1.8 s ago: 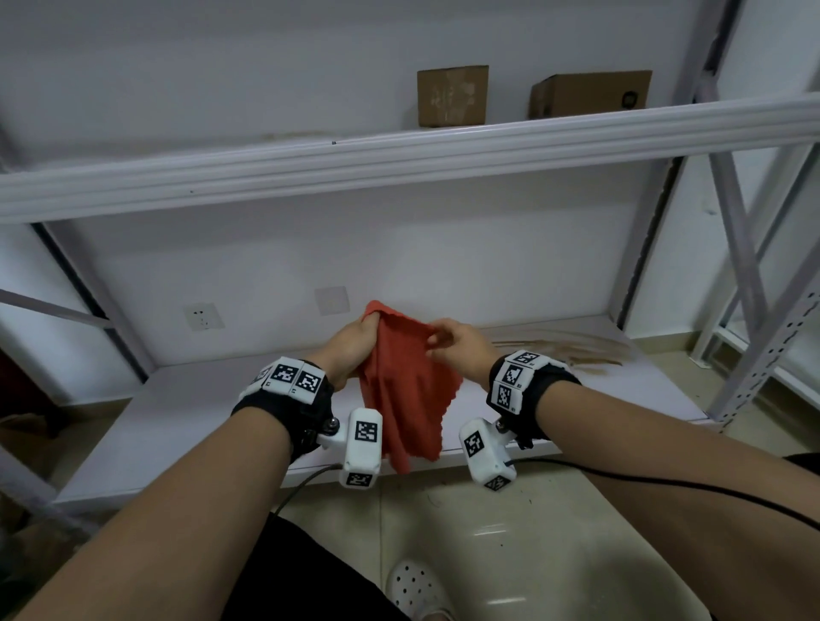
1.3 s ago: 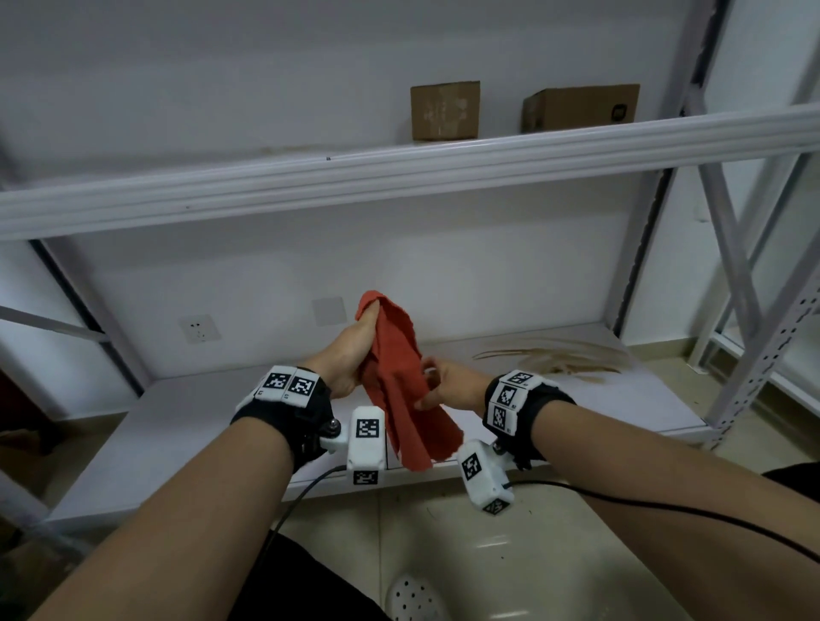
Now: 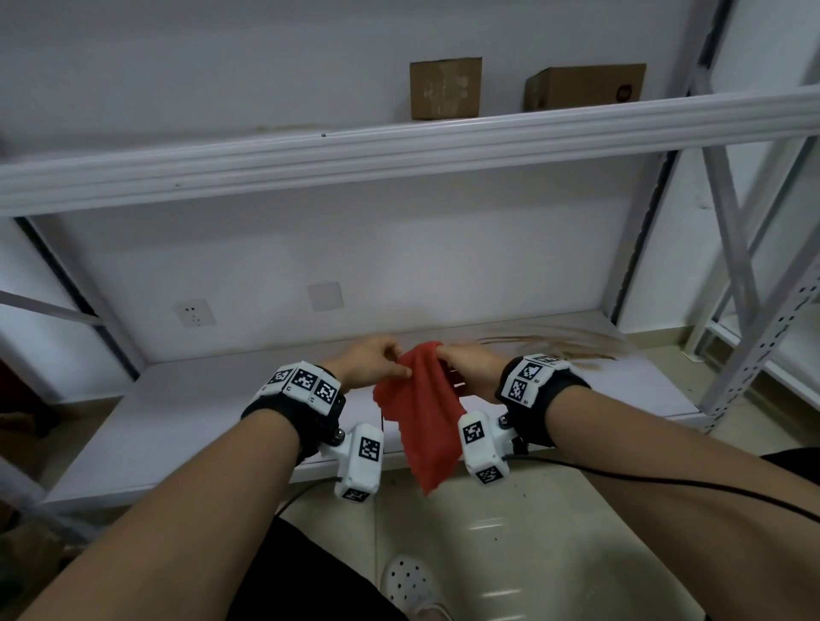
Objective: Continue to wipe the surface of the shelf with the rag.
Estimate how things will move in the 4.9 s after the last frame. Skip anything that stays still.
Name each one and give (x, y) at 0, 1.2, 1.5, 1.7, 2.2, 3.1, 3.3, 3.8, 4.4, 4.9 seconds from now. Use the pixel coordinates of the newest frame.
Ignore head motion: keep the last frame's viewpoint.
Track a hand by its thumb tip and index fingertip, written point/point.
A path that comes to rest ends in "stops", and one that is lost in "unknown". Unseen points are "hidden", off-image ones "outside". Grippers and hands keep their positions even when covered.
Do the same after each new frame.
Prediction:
red rag: (423, 410) (439, 382) (460, 390) (482, 384) (504, 398) (495, 396) (500, 398) (492, 393) (515, 392) (551, 394)
left hand: (410, 375)/(405, 365) (401, 358)/(419, 358) (421, 368)/(454, 365) (430, 361)/(461, 359) (457, 375)/(471, 380) (461, 389)/(460, 394) (468, 384)/(465, 392) (467, 389)/(464, 395) (485, 396)/(481, 392) (532, 371)/(524, 369)
right hand: (428, 352)/(425, 363) (434, 372)/(431, 350) (457, 375)/(456, 372) (489, 374)/(490, 369) (514, 379)/(510, 371) (493, 395)/(477, 385) (496, 401)/(478, 387) (491, 401)/(471, 389) (513, 398)/(496, 385) (554, 416)/(527, 387)

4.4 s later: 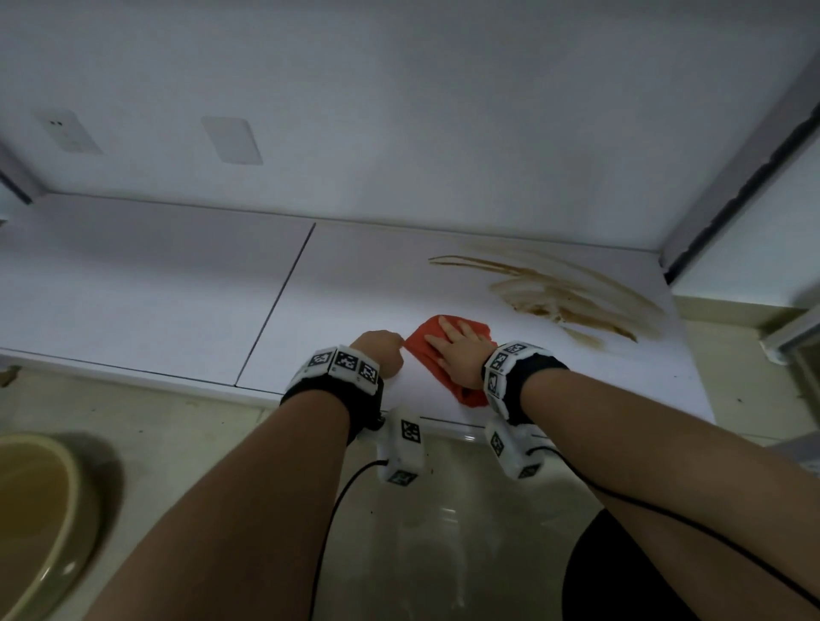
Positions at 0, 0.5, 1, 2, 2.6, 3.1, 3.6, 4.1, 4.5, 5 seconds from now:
red rag: (447, 355) (498, 373) (542, 376) (584, 362) (609, 364) (580, 373) (610, 377) (644, 367) (566, 349) (563, 357)
left hand: (389, 352)/(397, 341) (474, 336)/(470, 326) (469, 367)/(468, 357) (472, 367)/(468, 371) (486, 363)/(480, 370) (488, 361)/(477, 364) (494, 357)/(499, 363) (483, 353)/(479, 363) (492, 349)/(493, 355) (491, 347)/(490, 351)
right hand: (437, 364)/(426, 335) (487, 407)/(470, 351) (549, 407)/(516, 364) (587, 388)/(551, 338) (615, 397)/(577, 344) (587, 405)/(549, 355) (615, 405)/(577, 361) (639, 385)/(608, 344) (574, 376)/(540, 334) (574, 384)/(533, 349)

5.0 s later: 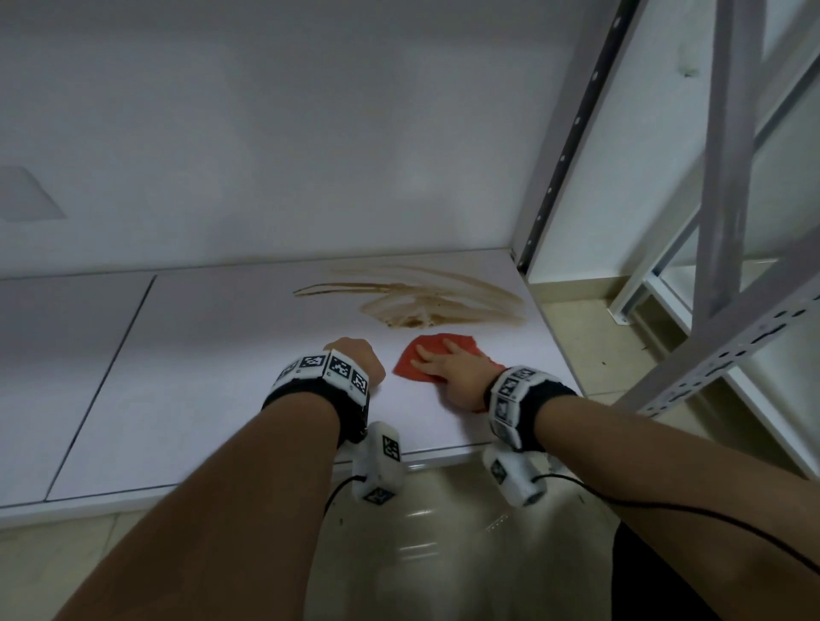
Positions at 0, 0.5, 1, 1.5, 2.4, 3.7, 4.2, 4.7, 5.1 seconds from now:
red rag: (439, 361) (495, 350) (503, 331) (472, 327) (499, 333) (454, 336) (433, 319) (408, 338) (479, 330)
left hand: (366, 369)/(362, 373) (361, 369)/(355, 374) (368, 363)/(360, 367) (366, 362)/(358, 364) (361, 363)/(355, 366) (337, 352)/(331, 351) unknown
right hand: (454, 386)/(411, 360) (497, 373)/(467, 339) (504, 346)/(471, 315) (470, 348)/(449, 315) (489, 359)/(472, 320) (460, 351)/(429, 325) (435, 340)/(406, 311) (415, 358)/(382, 335) (461, 336)/(454, 316)

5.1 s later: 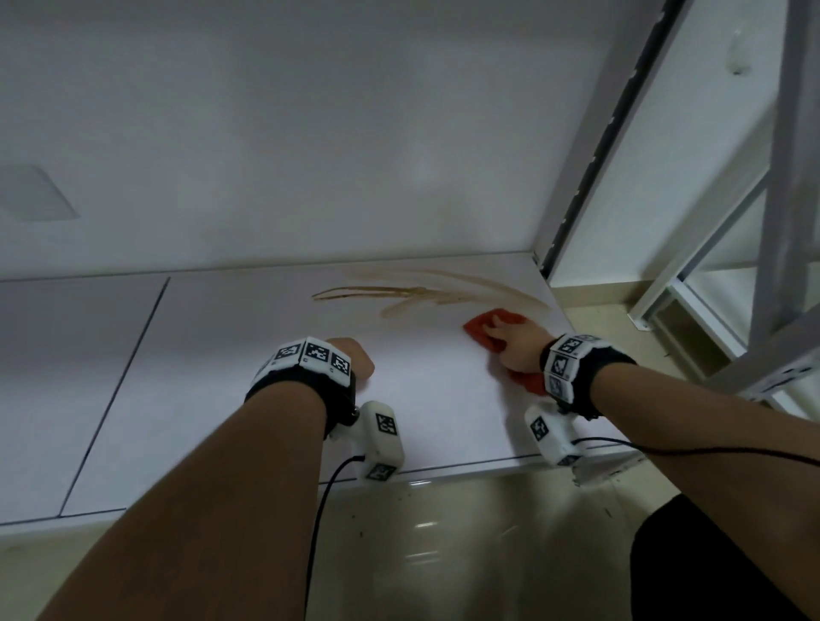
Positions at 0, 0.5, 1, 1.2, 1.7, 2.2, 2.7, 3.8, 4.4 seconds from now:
red rag: (505, 338) (455, 380) (433, 389) (431, 385) (497, 324) (437, 329) (455, 346) (527, 331) (513, 311)
left hand: (365, 371)/(350, 366) (365, 371)/(350, 370) (363, 358)/(355, 364) (366, 358)/(357, 363) (372, 356)/(362, 359) (369, 379)/(366, 368) (369, 369)/(358, 361) (393, 360)/(390, 347) (385, 361)/(383, 348)
right hand: (487, 344)/(478, 322) (465, 379)/(449, 346) (444, 388)/(432, 369) (445, 400)/(417, 383) (503, 342)/(477, 315) (449, 348)/(416, 328) (458, 368)/(431, 343) (519, 342)/(511, 319) (510, 325)/(493, 299)

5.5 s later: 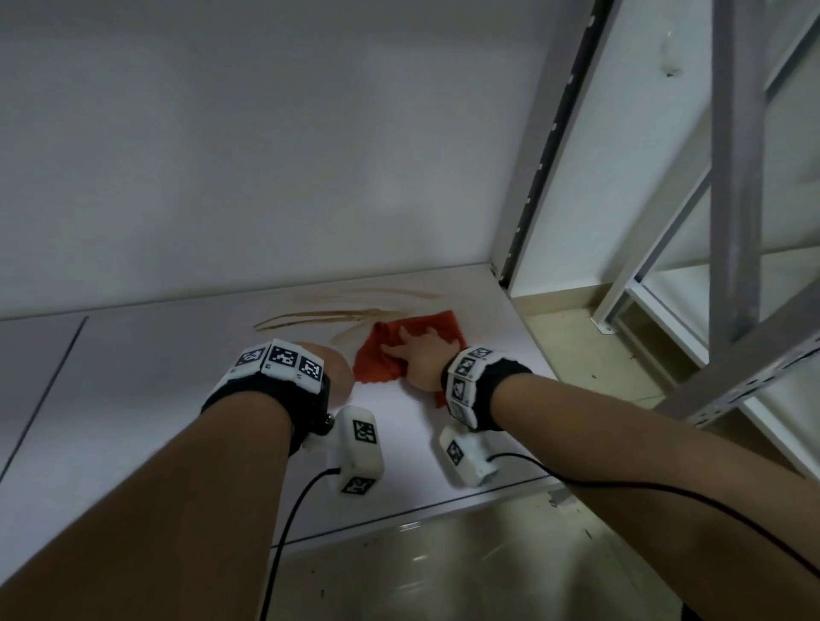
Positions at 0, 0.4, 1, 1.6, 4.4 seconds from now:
red rag: (409, 348) (451, 325) (434, 327) (359, 343) (372, 297)
left hand: (345, 396)/(335, 371) (337, 393)/(334, 371) (334, 383)/(332, 365) (255, 388)/(255, 375) unknown
right hand: (405, 365)/(384, 343) (450, 344)/(430, 317) (425, 350)/(410, 317) (358, 368)/(337, 338) (363, 323)/(349, 290)

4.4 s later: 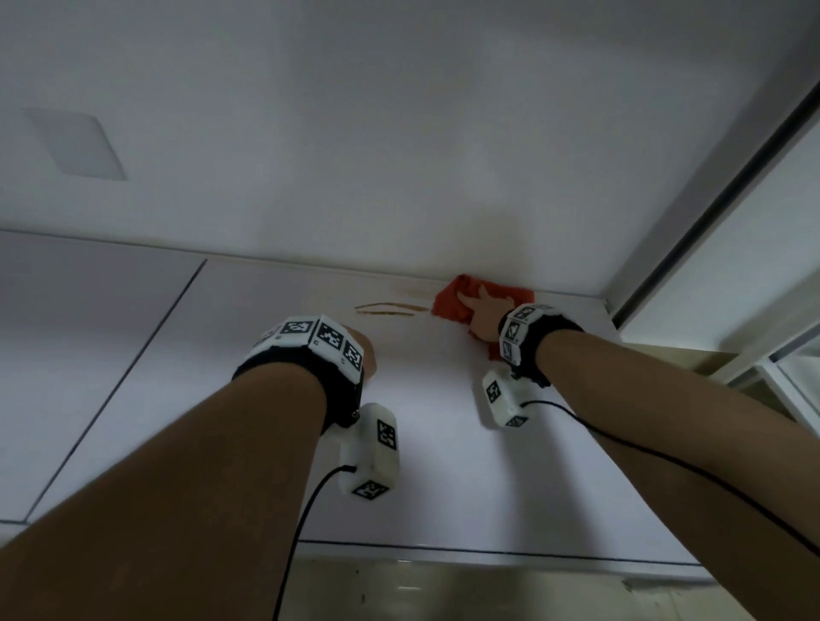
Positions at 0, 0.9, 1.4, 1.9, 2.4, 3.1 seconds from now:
red rag: (482, 305) (500, 303) (441, 285) (350, 292) (473, 318) (350, 329)
right hand: (467, 330)/(457, 291) (483, 323)/(491, 287) (419, 292)/(431, 276) (323, 305)/(335, 290) (469, 335)/(451, 302) (350, 356)/(320, 328)

